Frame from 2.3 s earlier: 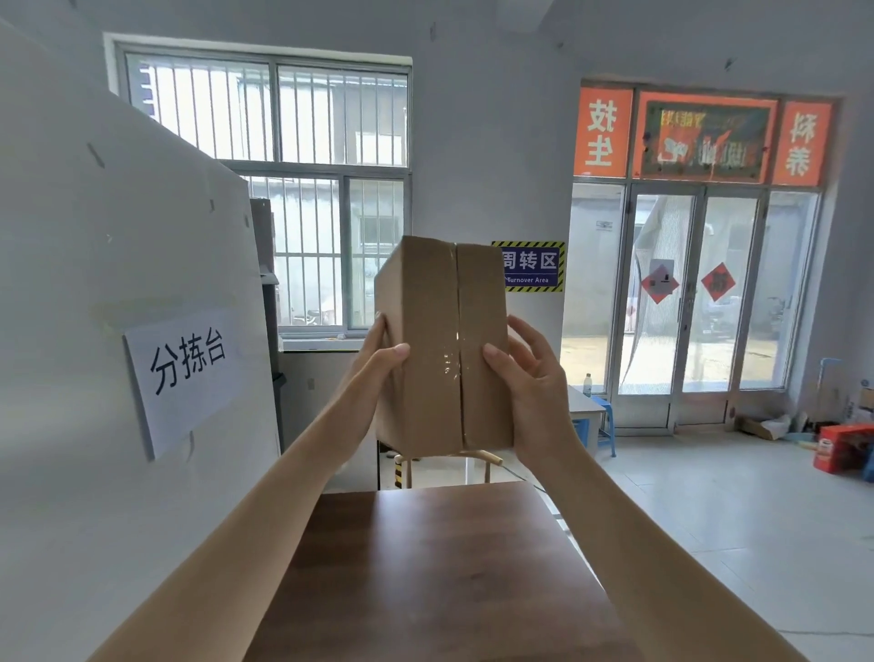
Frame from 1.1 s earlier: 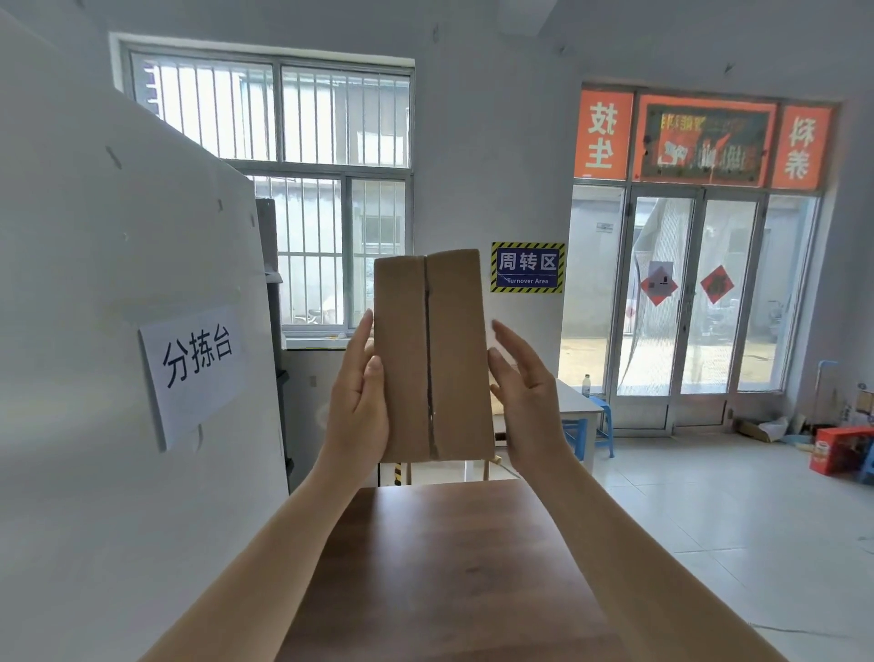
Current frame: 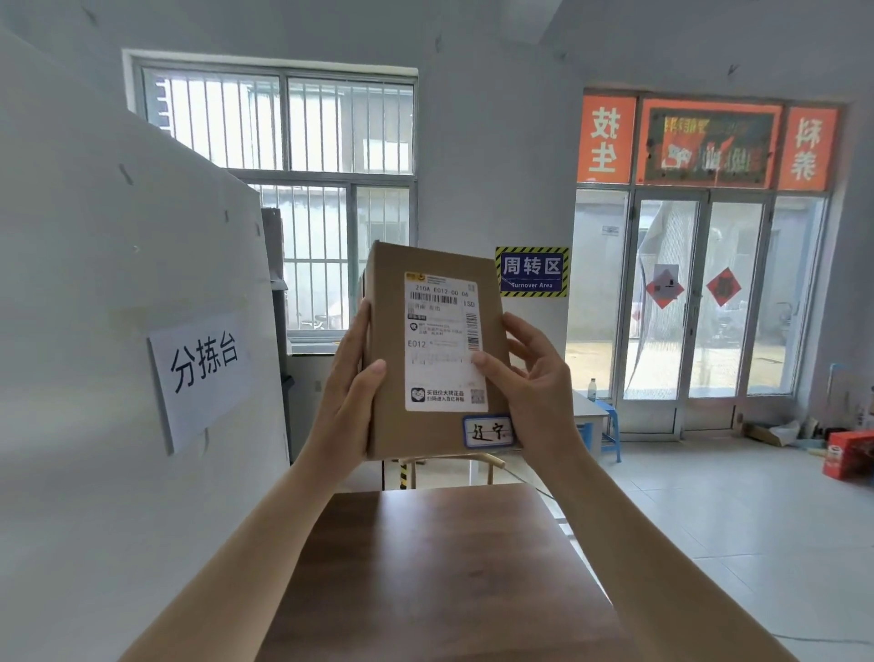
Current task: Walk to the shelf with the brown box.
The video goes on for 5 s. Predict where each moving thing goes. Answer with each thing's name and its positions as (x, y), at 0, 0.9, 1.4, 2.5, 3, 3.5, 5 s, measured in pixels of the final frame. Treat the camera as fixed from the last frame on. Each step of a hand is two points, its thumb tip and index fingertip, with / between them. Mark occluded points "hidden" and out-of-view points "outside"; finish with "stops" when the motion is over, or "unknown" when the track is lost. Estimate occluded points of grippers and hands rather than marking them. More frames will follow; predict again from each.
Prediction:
brown cardboard box: (440, 352) (427, 380) (401, 372) (178, 392) hidden hidden hidden
left hand: (387, 357)/(372, 298) (380, 382)/(364, 321) (353, 372)/(338, 314) (124, 394)/(51, 306) unknown
right hand: (472, 352)/(497, 313) (459, 368)/(477, 329) (432, 358)/(450, 317) (214, 373)/(237, 316) unknown

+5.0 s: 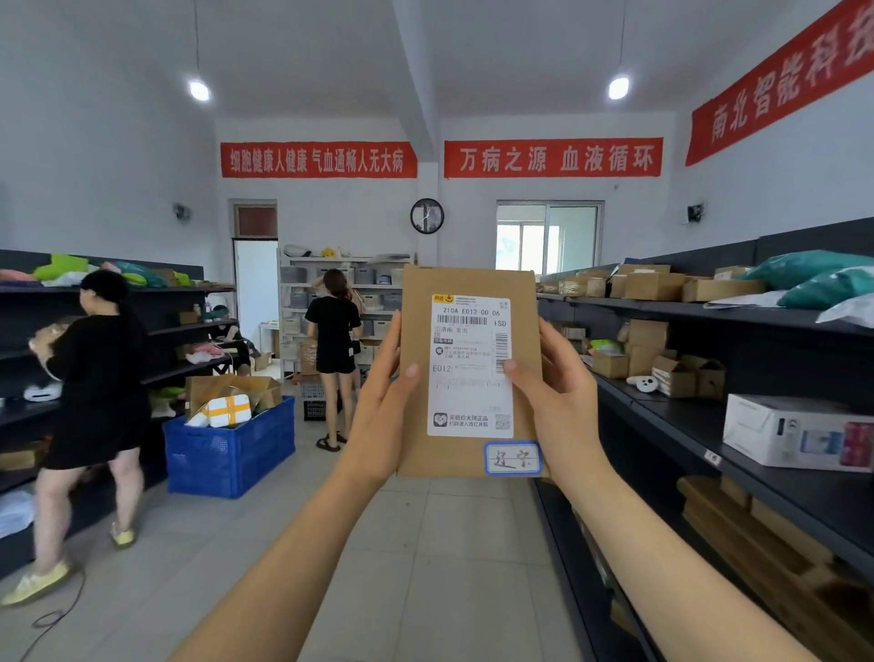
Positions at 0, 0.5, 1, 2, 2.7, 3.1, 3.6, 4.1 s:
brown cardboard box: (470, 373) (423, 351) (427, 351) (483, 344) (456, 329) (479, 322) (490, 318) (470, 317)
left hand: (425, 361)/(401, 310) (387, 339)/(371, 301) (401, 342)/(388, 309) (462, 335)/(453, 314) (440, 322)/(431, 304) (463, 315)/(456, 299) (480, 313)/(471, 297) (459, 312)/(453, 298)
right hand: (507, 363)/(525, 318) (453, 344)/(468, 307) (450, 346)/(460, 317) (498, 341)/(508, 321) (470, 326)/(476, 309) (492, 318)/(498, 304) (503, 315)/(507, 302) (482, 313)/(486, 302)

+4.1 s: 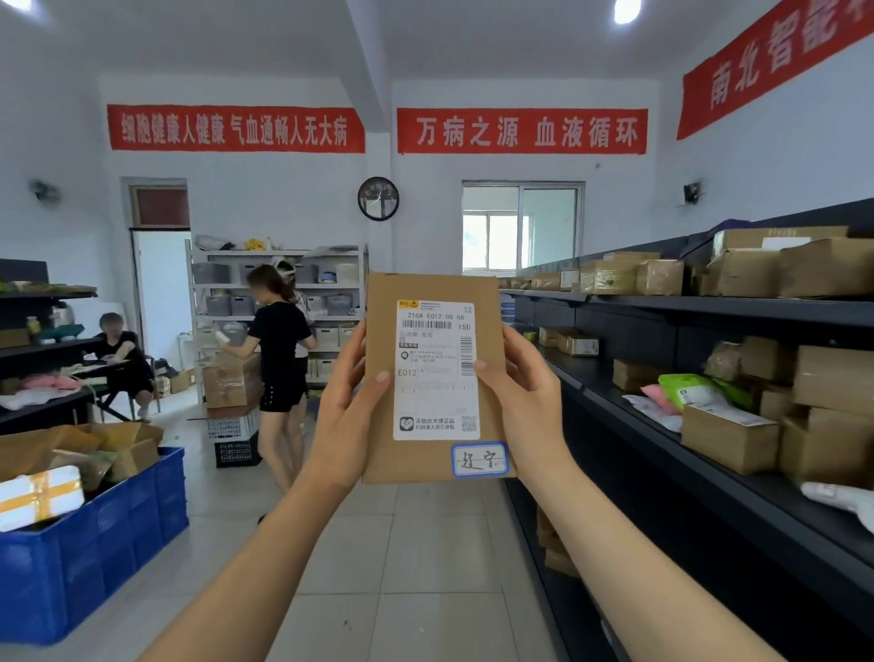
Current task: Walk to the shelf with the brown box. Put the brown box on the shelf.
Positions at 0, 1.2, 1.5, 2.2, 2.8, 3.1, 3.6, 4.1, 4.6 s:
brown cardboard box: (436, 378) (415, 344) (401, 345) (450, 351) (550, 358) (558, 377) (525, 444) (528, 495) (582, 488)
left hand: (392, 370)/(372, 313) (393, 337)/(381, 314) (379, 339)/(373, 317) (433, 347)/(432, 330) (532, 347)/(541, 334) (544, 366)/(556, 353) (523, 428)/(537, 418) (528, 478)/(545, 472) (580, 468)/(592, 463)
right hand: (476, 362)/(486, 322) (435, 337)/(440, 316) (420, 339)/(425, 319) (464, 344)/(472, 329) (567, 356)/(577, 342) (569, 375)/(588, 366) (535, 443)/(554, 442) (540, 497)/(559, 502) (594, 489)/(612, 493)

